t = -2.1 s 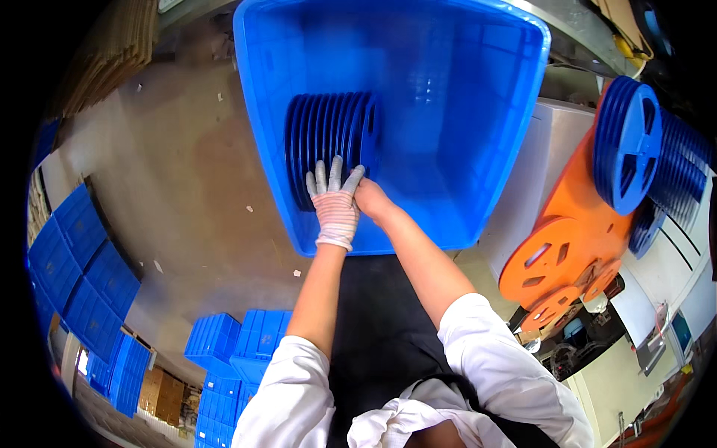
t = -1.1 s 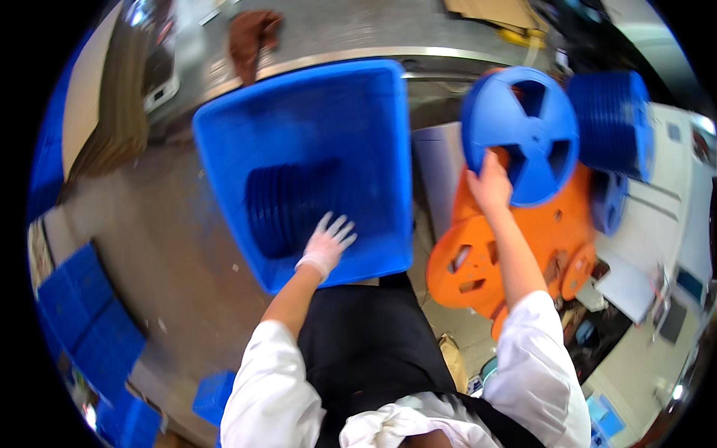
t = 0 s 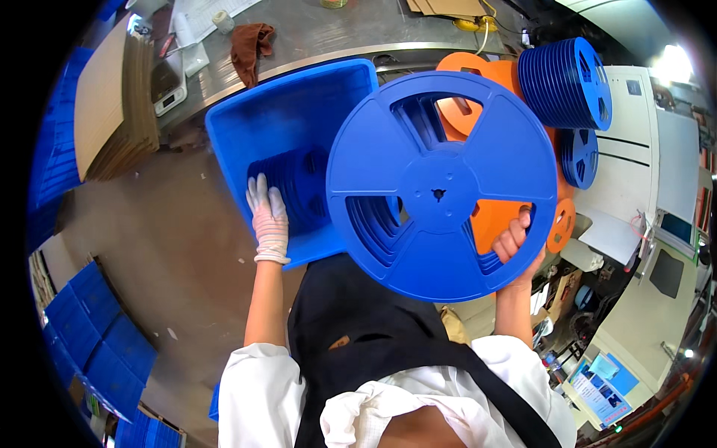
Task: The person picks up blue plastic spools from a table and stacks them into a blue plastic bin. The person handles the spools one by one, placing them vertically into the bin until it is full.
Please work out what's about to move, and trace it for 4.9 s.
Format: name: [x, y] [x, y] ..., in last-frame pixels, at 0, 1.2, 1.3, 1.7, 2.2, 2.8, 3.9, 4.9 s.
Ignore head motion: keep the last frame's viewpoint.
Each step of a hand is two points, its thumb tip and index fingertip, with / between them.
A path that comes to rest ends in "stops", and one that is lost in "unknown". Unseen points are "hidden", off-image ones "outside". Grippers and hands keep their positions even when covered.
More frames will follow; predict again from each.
blue plastic spool: [438, 194] [460, 275] [456, 274] [342, 215] [318, 177] [310, 188] [303, 206] hidden
blue plastic spool: hidden hidden hidden [507, 276] [475, 251] [420, 233] [425, 225] [346, 184]
left hand: [280, 192]/[266, 175] [350, 333]/[372, 314] [347, 324]/[370, 310] [284, 313]/[290, 292] [297, 228]/[299, 219] [293, 213]/[285, 206] [338, 288]/[353, 278] [336, 224]/[336, 215]
right hand: [544, 223]/[525, 219] [607, 317]/[576, 306] [613, 316]/[578, 297] [575, 278]/[553, 270] [540, 260]/[516, 249] [521, 235]/[492, 238] [571, 251]/[530, 239] [514, 230]/[491, 227]

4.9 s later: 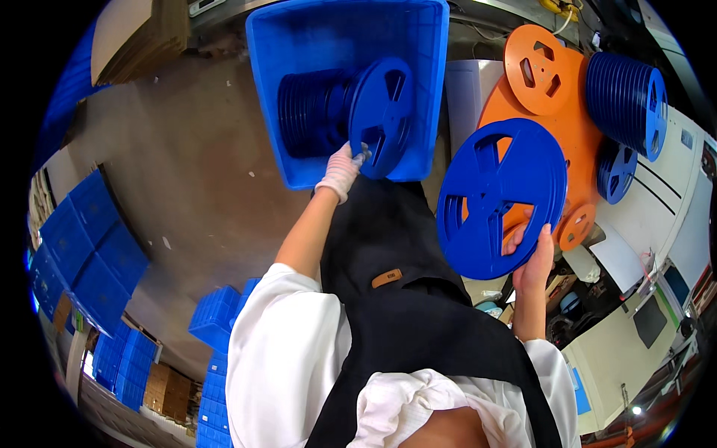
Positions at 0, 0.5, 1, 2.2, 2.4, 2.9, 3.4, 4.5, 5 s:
blue plastic spool: [383, 118] [372, 105] hidden hidden hidden hidden hidden hidden hidden
blue plastic spool: [496, 202] [480, 190] [446, 190] [390, 145] [387, 135] [377, 117] hidden hidden hidden
blue plastic spool: hidden hidden hidden [535, 225] [522, 205] [499, 170] [462, 181] [386, 179] [340, 123]
left hand: [362, 156]/[364, 147] [360, 138]/[352, 125] [474, 248]/[495, 190] [320, 220]/[327, 202] [331, 203]/[333, 187] [362, 138]/[359, 127] [473, 216]/[490, 164] [304, 224]/[310, 210] [320, 162]/[320, 154]
right hand: [550, 222]/[527, 209] [575, 229]/[541, 212] [566, 243]/[544, 233] [563, 243]/[555, 230] [565, 245]/[560, 230] [543, 228]/[539, 213] [545, 255]/[536, 254] [553, 247]/[526, 216] [509, 202]/[481, 190]

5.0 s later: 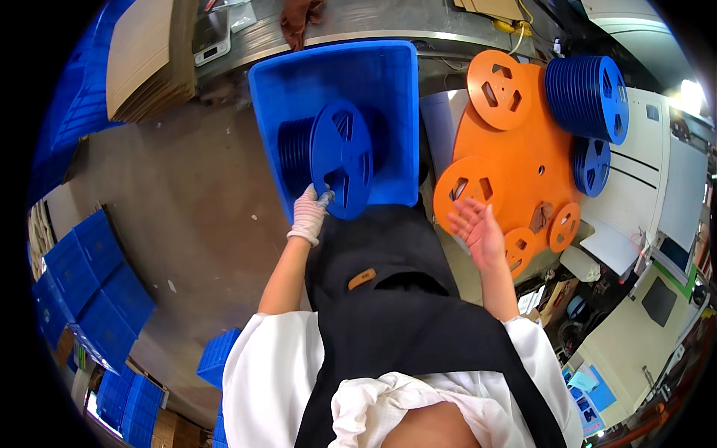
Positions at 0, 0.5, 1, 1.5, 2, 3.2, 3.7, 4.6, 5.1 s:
blue plastic spool: [343, 159] [374, 143] hidden hidden hidden hidden hidden hidden hidden
blue plastic spool: [613, 99] [613, 99] [612, 95] [609, 104] [617, 140] [464, 232] [420, 223] [359, 155] hidden
blue plastic spool: hidden hidden hidden hidden hidden hidden [500, 242] [501, 237] [517, 241]
left hand: [328, 194]/[328, 187] [360, 184]/[355, 175] [344, 264]/[339, 256] [364, 266]/[358, 259] [352, 238]/[346, 229] [371, 271]/[390, 246] [367, 263]/[378, 250] [349, 184]/[347, 174] [446, 393]/[465, 387]
right hand: [493, 205]/[468, 200] [579, 142]/[574, 140] [577, 67]/[595, 70] [564, 85]/[568, 85] [579, 146]/[577, 138] [577, 281]/[558, 268] [583, 241]/[559, 227] [566, 275]/[552, 264] [554, 264]/[542, 252]

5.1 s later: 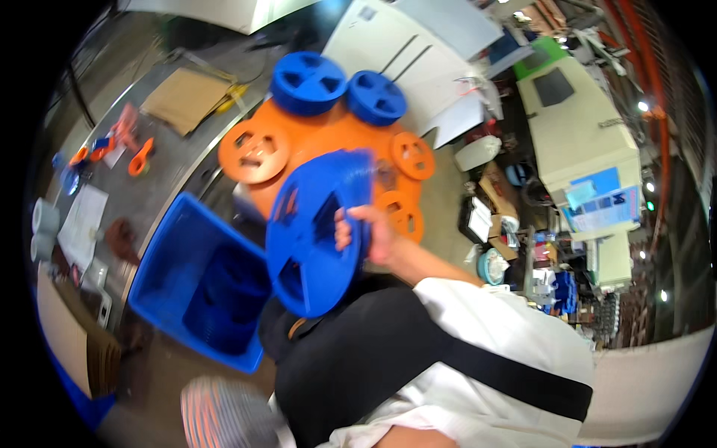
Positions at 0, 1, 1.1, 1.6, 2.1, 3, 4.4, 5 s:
blue plastic spool: [310, 235] [302, 244] [307, 244] [290, 240] [267, 263] [218, 294] hidden hidden
blue plastic spool: hidden hidden hidden hidden hidden [319, 245] [290, 241] [284, 243]
left hand: [254, 382]/[253, 369] [292, 429]/[303, 428] [299, 429]/[311, 428] [263, 340]/[256, 317] [277, 339]/[273, 322] [255, 368]/[256, 355] [352, 275]/[328, 225] [275, 319]/[275, 303]
right hand: [356, 211]/[342, 215] [350, 219]/[337, 225] [349, 220]/[337, 227] [372, 199]/[355, 206] [362, 192]/[344, 207] [379, 204]/[362, 214] [401, 218]/[387, 230] [360, 178]/[326, 190]

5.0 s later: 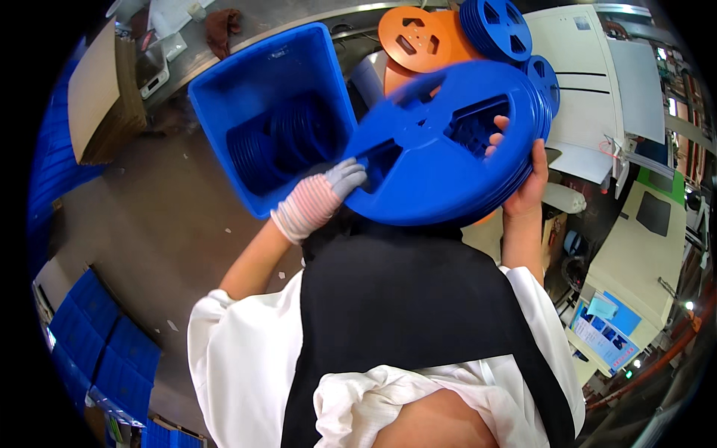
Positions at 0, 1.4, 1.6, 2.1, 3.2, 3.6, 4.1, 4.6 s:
blue plastic spool: hidden [459, 130] [454, 128] [400, 119] hidden hidden hidden hidden
blue plastic spool: hidden hidden hidden [473, 159] [457, 136] [450, 126] [387, 102] [361, 104]
blue plastic spool: hidden hidden hidden hidden hidden hidden [484, 145] [468, 153]
left hand: [346, 188]/[360, 174] [353, 156]/[358, 124] [367, 182]/[383, 170] [342, 186]/[349, 175] [332, 140]/[311, 114] [364, 180]/[382, 170] [330, 177]/[339, 162] [303, 182]/[309, 168]
right hand: [542, 139]/[501, 121] [556, 190]/[539, 186] [565, 192]/[546, 186] [540, 148]/[507, 134] [552, 170]/[524, 167] [569, 177]/[543, 175] [543, 151]/[509, 132] [534, 159]/[503, 144]

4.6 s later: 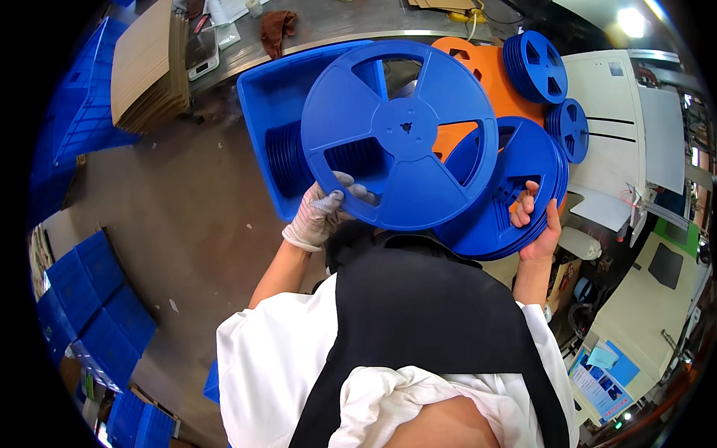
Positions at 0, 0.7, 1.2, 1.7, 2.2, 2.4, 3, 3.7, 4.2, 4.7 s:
blue plastic spool: [406, 128] [357, 132] hidden hidden hidden hidden hidden hidden hidden hidden
blue plastic spool: [496, 187] [493, 188] [497, 163] [473, 167] [463, 167] [439, 155] [344, 136] [344, 137] [372, 123] hidden
bunch of blue plastic spools: hidden hidden hidden hidden hidden [534, 166] [491, 185] [499, 181] [500, 178] [491, 149]
left hand: [341, 192]/[348, 180] [351, 156]/[347, 149] [369, 155]/[358, 129] [478, 224]/[493, 170] [422, 174]/[459, 144] [403, 179]/[425, 135] [323, 161]/[366, 149] [343, 149]/[353, 147] [371, 136]/[372, 139] [343, 154]/[335, 152]
right hand: [556, 198]/[528, 182] [546, 202]/[523, 189] [581, 214]/[558, 199] [576, 215]/[550, 211] [575, 186]/[543, 176] [553, 160]/[514, 152] [542, 178]/[523, 170] [541, 190]/[521, 181] [540, 183]/[520, 179] [574, 183]/[545, 169]

